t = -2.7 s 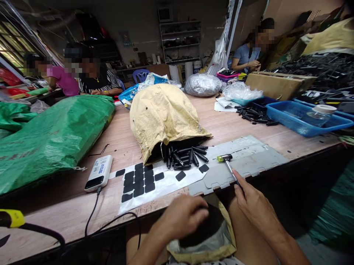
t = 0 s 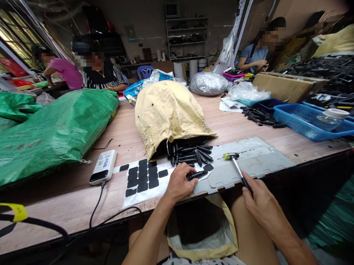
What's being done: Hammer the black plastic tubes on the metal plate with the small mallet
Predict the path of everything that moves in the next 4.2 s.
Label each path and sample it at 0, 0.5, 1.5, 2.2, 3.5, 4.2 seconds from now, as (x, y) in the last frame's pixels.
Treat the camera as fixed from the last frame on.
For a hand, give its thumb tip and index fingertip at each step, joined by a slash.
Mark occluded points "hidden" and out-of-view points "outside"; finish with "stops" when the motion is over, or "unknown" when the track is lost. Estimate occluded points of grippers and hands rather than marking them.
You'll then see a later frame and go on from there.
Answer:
black plastic tube: (197, 174) (204, 185) hidden hidden hidden hidden
black plastic tube: hidden hidden hidden (195, 172) (194, 173) (214, 215)
left hand: (194, 179)/(197, 174) (203, 191)/(205, 187) (195, 181)/(197, 179) (197, 174)/(197, 170) (194, 177)/(194, 172) (213, 211)/(214, 212)
right hand: (245, 186)/(241, 171) (243, 187)/(239, 172) (244, 187)/(240, 172) (242, 196)/(243, 175) (242, 191)/(237, 172) (239, 189)/(236, 173)

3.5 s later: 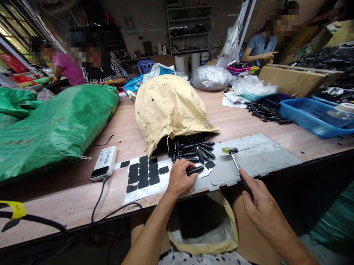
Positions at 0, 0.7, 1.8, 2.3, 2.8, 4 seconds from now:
small mallet with yellow-green head: (237, 166) (237, 167) (237, 168) (236, 168) (225, 178) (237, 166)
black plastic tube: (195, 170) (215, 213) hidden hidden hidden hidden
black plastic tube: hidden hidden (192, 161) (193, 166) stops
left hand: (195, 174)/(196, 169) (214, 209)/(215, 210) (193, 164)/(193, 158) (194, 169)/(193, 164) stops
right hand: (245, 189)/(240, 169) (241, 187)/(238, 171) (242, 187)/(238, 170) (240, 187)/(239, 171) (235, 199)/(229, 179) (245, 189)/(243, 171)

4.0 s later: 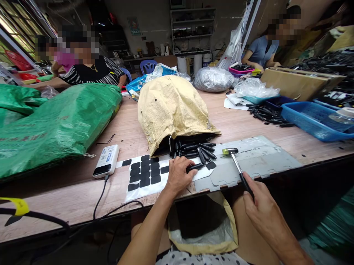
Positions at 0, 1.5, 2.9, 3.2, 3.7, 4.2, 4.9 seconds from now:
small mallet with yellow-green head: (238, 167) (235, 167) (236, 168) (239, 168) (218, 180) (208, 186) (237, 169)
left hand: (195, 170)/(195, 166) (216, 231)/(218, 220) (198, 172)/(198, 169) (195, 171)/(195, 167) stops
right hand: (246, 191)/(244, 172) (242, 190)/(240, 174) (242, 188)/(240, 174) (247, 187)/(244, 172) (227, 201)/(222, 180) (219, 204)/(211, 184) (246, 189)/(243, 173)

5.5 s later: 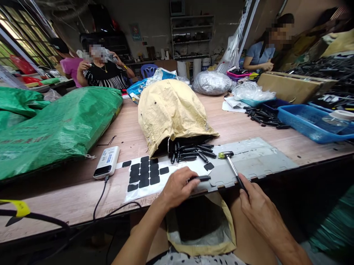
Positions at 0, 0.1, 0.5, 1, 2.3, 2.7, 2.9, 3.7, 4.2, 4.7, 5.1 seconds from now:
small mallet with yellow-green head: (233, 169) (233, 168) (234, 169) (234, 169) (214, 181) (210, 183) (227, 170) (239, 168) stops
black plastic tube: (200, 178) (209, 202) hidden hidden hidden hidden hidden hidden hidden hidden hidden
black plastic tube: hidden hidden hidden hidden hidden hidden hidden hidden hidden (191, 157) (194, 165)
left hand: (200, 181)/(201, 182) (208, 204)/(210, 203) (204, 231)/(207, 222) (190, 159)/(189, 156) (195, 173)/(196, 170) (195, 173)/(196, 170) (193, 174)/(196, 169) (200, 180)/(202, 176) (199, 229)/(200, 217) (194, 164)/(196, 160) (193, 168)/(192, 165)
right hand: (244, 190)/(240, 175) (244, 190)/(240, 175) (244, 190)/(240, 174) (244, 190)/(239, 174) (221, 191)/(212, 174) (218, 193)/(208, 176) (236, 182)/(229, 166) (245, 183)/(240, 167) (243, 185)/(240, 167) (242, 185)/(240, 167) (242, 182)/(241, 167)

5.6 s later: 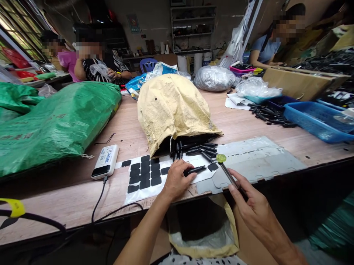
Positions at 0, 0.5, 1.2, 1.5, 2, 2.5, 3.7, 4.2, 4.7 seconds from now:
small mallet with yellow-green head: (230, 177) (218, 177) (230, 167) (245, 161) (240, 157) (240, 157) (246, 161) (218, 177) (211, 181)
black plastic tube: (195, 170) (195, 170) (196, 171) (196, 172) (217, 234) hidden hidden hidden hidden
left hand: (195, 174)/(196, 170) (195, 173)/(195, 170) (194, 175)/(194, 171) (193, 175)/(194, 170) (211, 238)/(213, 228) (215, 240)/(217, 228) (198, 173)/(200, 168) (197, 175)/(197, 171) (197, 175)/(196, 170)
right hand: (232, 187)/(229, 170) (224, 190)/(214, 171) (234, 179)/(228, 161) (252, 173)/(247, 161) (246, 169)/(241, 158) (247, 169)/(241, 158) (251, 168)/(248, 157) (226, 186)/(217, 171) (221, 193)/(210, 175)

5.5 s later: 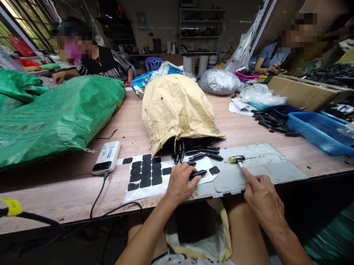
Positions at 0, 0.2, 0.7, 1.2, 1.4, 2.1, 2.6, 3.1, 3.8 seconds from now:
small mallet with yellow-green head: (243, 170) (243, 169) (242, 169) (242, 169) (242, 169) (232, 180) (217, 187) (227, 180) (232, 176)
black plastic tube: (188, 164) (188, 164) (188, 164) (189, 165) (190, 167) (196, 175) (196, 174) (195, 174) (196, 172)
left hand: (199, 176)/(197, 173) (202, 180)/(201, 177) (200, 232)/(201, 220) (191, 170)/(191, 165) (188, 168)/(188, 165) (197, 178)/(198, 173) (196, 177)/(198, 173) (195, 177)/(196, 173) (194, 169)/(194, 177)
right hand: (249, 181)/(243, 168) (249, 180)/(243, 167) (250, 180)/(242, 166) (250, 181)/(243, 166) (250, 181)/(243, 166) (236, 191)/(232, 174) (222, 196)/(215, 178) (234, 189)/(226, 175) (240, 182)/(233, 172)

